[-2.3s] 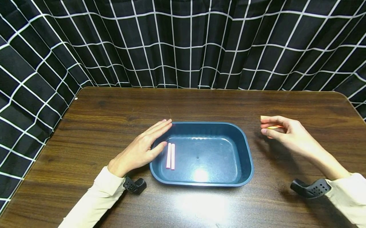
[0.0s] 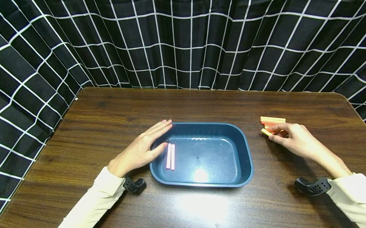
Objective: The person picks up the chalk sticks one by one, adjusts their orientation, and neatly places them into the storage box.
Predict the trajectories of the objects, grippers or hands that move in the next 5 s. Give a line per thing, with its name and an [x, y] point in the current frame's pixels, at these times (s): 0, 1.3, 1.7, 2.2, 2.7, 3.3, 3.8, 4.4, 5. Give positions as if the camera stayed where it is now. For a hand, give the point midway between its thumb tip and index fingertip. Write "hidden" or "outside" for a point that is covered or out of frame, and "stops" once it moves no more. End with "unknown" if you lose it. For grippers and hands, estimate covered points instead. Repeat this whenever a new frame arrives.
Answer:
yellow chalk stick: [271, 136] [261, 134] [256, 134] [247, 138] [233, 143] [217, 149] [205, 153] [196, 156] [189, 157]
right hand: [269, 132] [260, 127] [255, 127] [247, 129] [233, 134] [219, 141] [208, 144] [199, 146] [194, 147]

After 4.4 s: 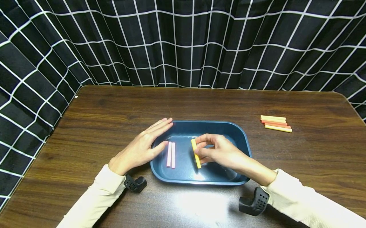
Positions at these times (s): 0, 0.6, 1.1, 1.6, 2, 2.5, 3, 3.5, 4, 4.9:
yellow chalk stick: [196, 154] [190, 156] [185, 155] [182, 154] [176, 156] stops
right hand: [200, 144] [195, 146] [192, 145] [190, 145] [190, 146] [196, 145] [207, 143] [219, 137] [240, 123] [262, 121]

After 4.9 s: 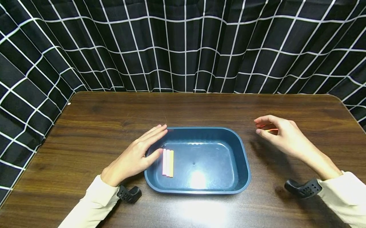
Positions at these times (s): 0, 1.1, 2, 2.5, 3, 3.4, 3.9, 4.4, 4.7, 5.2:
yellow chalk stick: [268, 131] [274, 133] [274, 137] [273, 138] [267, 137] [261, 138] [255, 136] [248, 136] [241, 138] [228, 145]
right hand: [257, 125] [268, 131] [271, 134] [270, 135] [265, 133] [260, 132] [255, 131] [249, 129] [242, 131] [230, 136]

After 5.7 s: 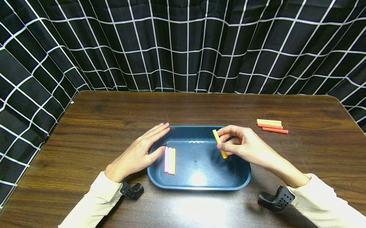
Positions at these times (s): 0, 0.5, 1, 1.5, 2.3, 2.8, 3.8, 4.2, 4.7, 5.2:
yellow chalk stick: [220, 144] [207, 149] [199, 152] [191, 155] [185, 158] [183, 158] [176, 160] stops
right hand: [221, 139] [210, 144] [203, 146] [196, 149] [191, 150] [190, 149] [194, 146] [203, 142] [215, 137] [238, 131]

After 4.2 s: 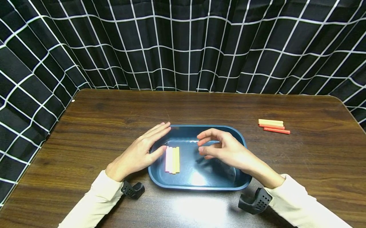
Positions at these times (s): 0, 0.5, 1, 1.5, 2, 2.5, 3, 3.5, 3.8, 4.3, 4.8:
red chalk stick: [277, 130] [277, 130] [277, 130] [277, 130] [277, 130] [275, 130] [276, 134] [276, 137] [275, 136] [272, 136] [269, 135]
right hand: [205, 141] [217, 137] [240, 131] [260, 128] [271, 128] [272, 130] [273, 133] [273, 136] [272, 134] [268, 131] [264, 130]

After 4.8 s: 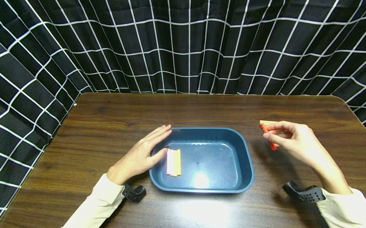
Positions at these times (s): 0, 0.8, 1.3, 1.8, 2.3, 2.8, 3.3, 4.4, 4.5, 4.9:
red chalk stick: [269, 137] [259, 137] [246, 139] [228, 143] [215, 145] [203, 149] [195, 156] [188, 161] [187, 161] [183, 162]
right hand: [266, 132] [257, 131] [245, 132] [229, 136] [216, 138] [206, 141] [198, 147] [194, 149] stops

